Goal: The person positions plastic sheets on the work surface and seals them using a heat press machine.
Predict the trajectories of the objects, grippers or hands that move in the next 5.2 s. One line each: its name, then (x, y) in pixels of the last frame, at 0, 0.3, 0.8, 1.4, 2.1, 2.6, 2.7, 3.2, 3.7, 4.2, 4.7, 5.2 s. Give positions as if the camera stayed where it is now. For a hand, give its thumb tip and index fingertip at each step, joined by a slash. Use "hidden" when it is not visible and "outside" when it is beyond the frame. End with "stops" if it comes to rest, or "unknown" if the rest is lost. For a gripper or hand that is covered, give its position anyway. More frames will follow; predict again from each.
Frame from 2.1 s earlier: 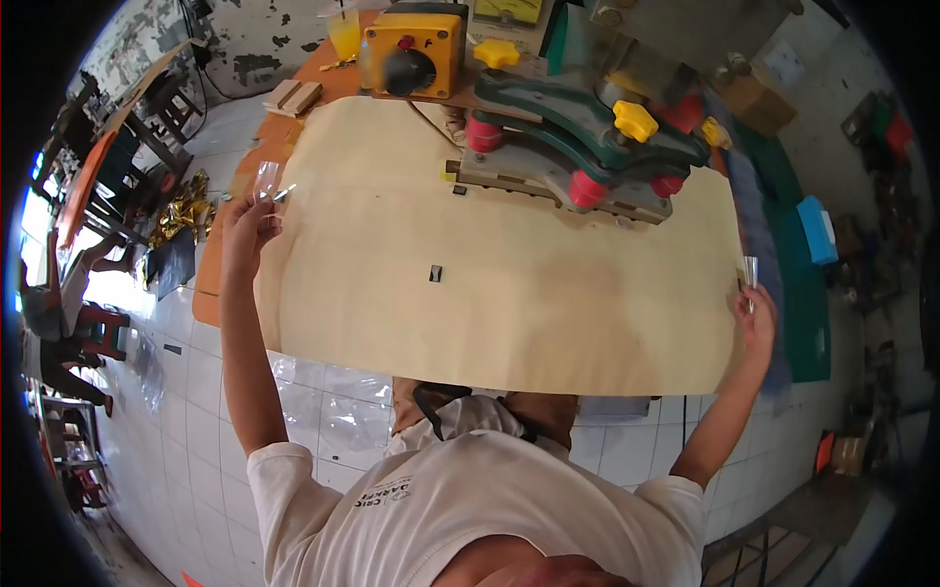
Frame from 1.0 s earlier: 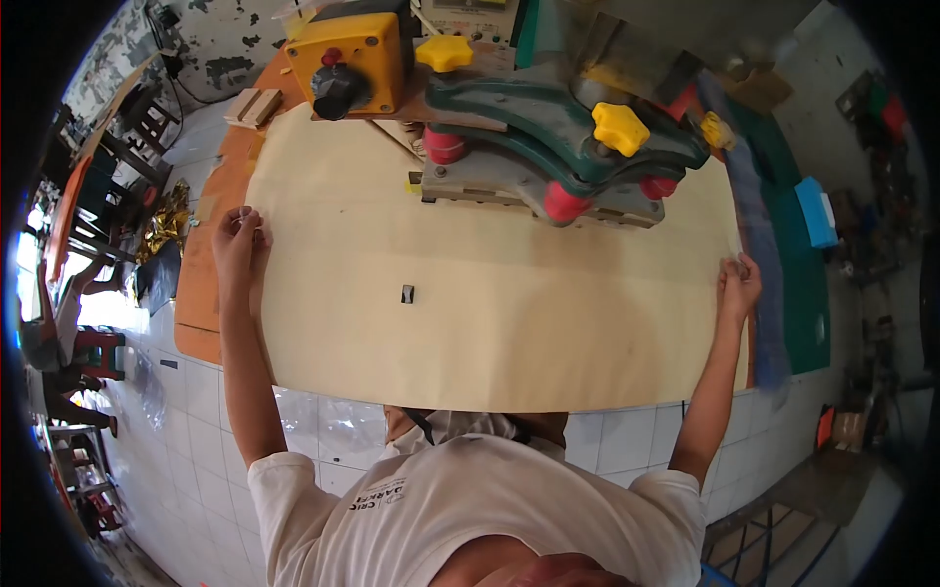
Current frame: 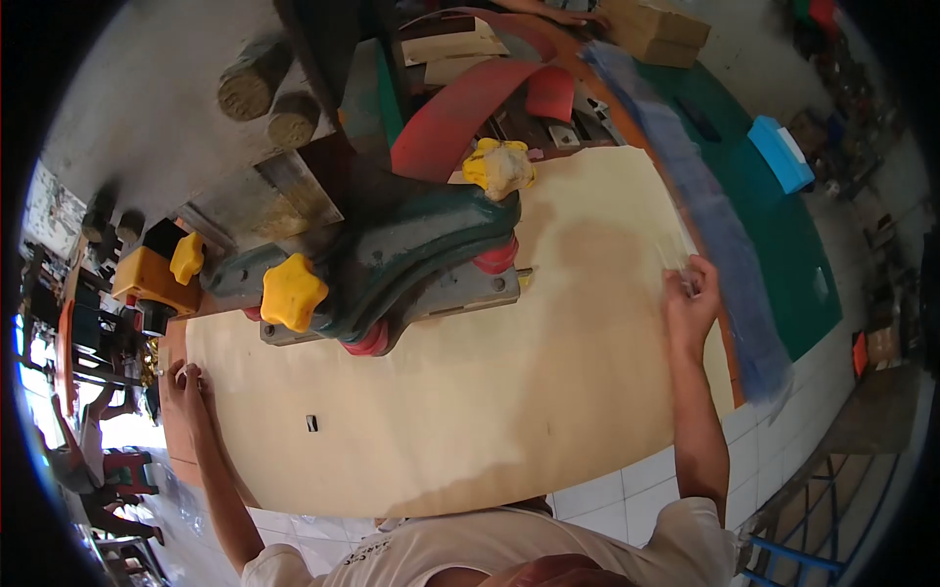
clear plastic sheet: (404, 360) (406, 362) (405, 363) (406, 346) (408, 335) (410, 323) stops
right hand: (672, 272)/(690, 258) (672, 272)/(690, 258) (672, 272)/(688, 258) (671, 273)/(686, 259) (688, 277)/(707, 258) (685, 173)/(679, 171) (680, 174)/(676, 176) (689, 192)/(689, 169) (687, 188)/(692, 165) (704, 178)/(702, 164) (757, 176)/(752, 172) (790, 176)/(787, 174)

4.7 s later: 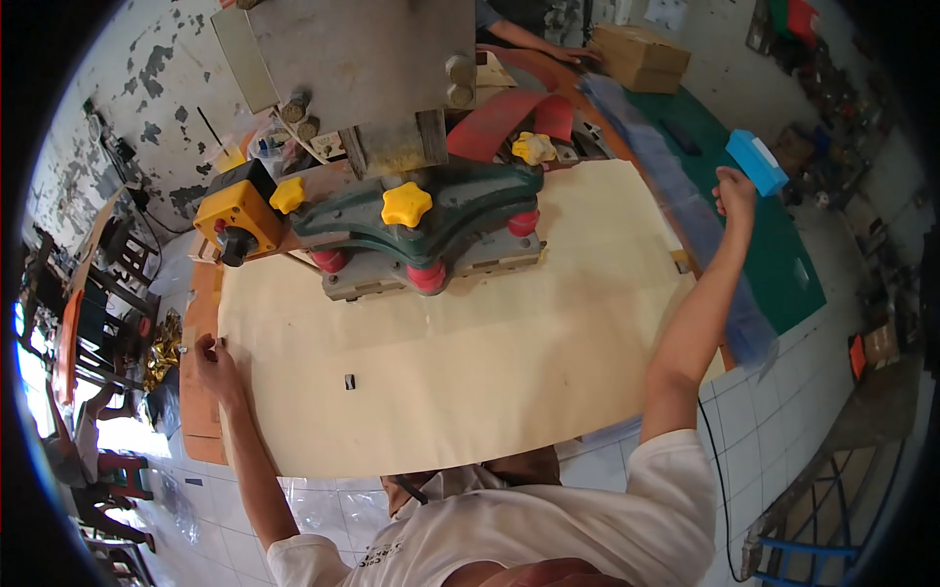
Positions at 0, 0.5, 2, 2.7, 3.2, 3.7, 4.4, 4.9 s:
clear plastic sheet: (438, 307) (439, 305) (438, 309) (420, 312) (415, 315) (420, 313) (423, 315) (433, 323)
left hand: (216, 345)/(211, 337) (217, 349)/(210, 336) (247, 348)/(244, 334) (279, 352)/(266, 333) stops
right hand: (720, 170)/(717, 168) (744, 163)/(744, 164) (729, 232)/(724, 220) (603, 295)/(617, 268) stops

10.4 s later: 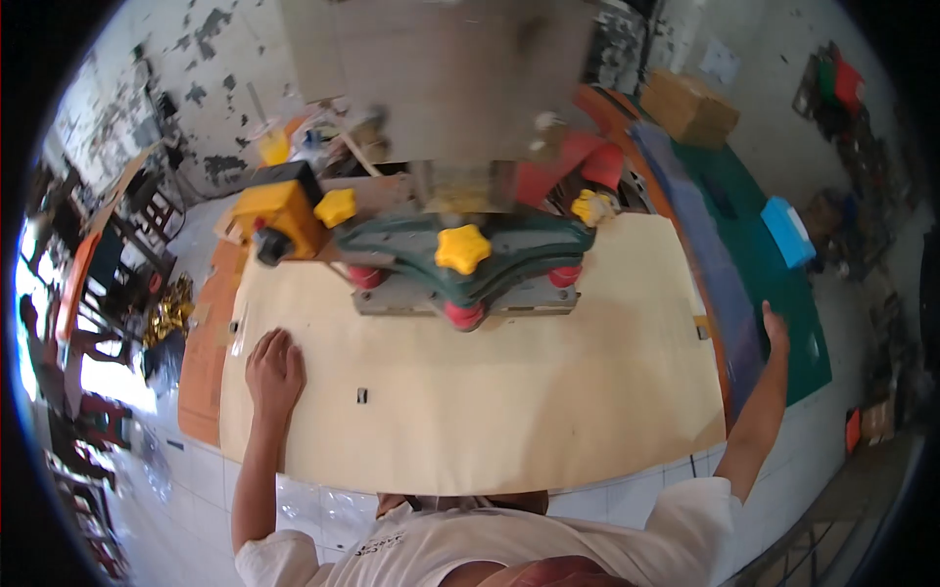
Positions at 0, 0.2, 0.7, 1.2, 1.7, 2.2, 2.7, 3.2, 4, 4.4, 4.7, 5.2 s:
clear plastic sheet: (458, 336) (458, 336) (458, 336) (458, 336) (458, 336) (458, 336) (458, 336) (458, 336) (458, 336) (458, 336) (458, 336) (435, 327)
left hand: (291, 349)/(284, 336) (285, 352)/(278, 336) (278, 409)/(265, 385) stops
right hand: (763, 299)/(772, 309) (767, 287)/(778, 289) (608, 418)/(616, 395) (599, 417)/(609, 398) unknown

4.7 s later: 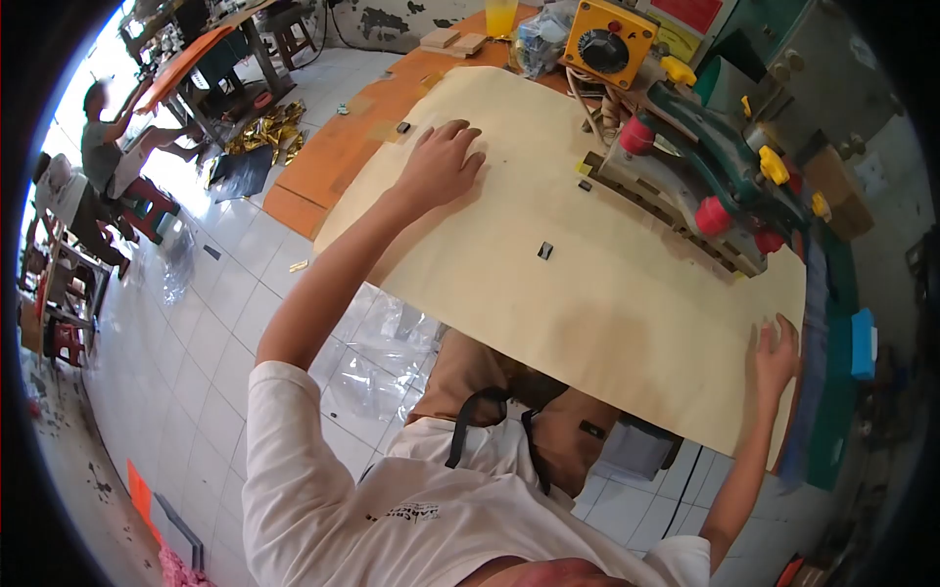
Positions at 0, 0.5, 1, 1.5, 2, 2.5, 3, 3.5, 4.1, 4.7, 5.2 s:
clear plastic sheet: (614, 238) (610, 235) (639, 244) (648, 258) (635, 252) (644, 249) (635, 248) (640, 248) (633, 244) (629, 242) (625, 243)
left hand: (478, 157)/(477, 134) (472, 157)/(454, 134) stops
right hand: (768, 327)/(780, 316) (748, 332)/(760, 320) (751, 336)/(763, 325) (753, 339)/(768, 331) (754, 338)/(769, 333) (758, 340)/(772, 337) (767, 341)/(772, 343) (773, 340)/(772, 343) (774, 339)/(775, 337) stops

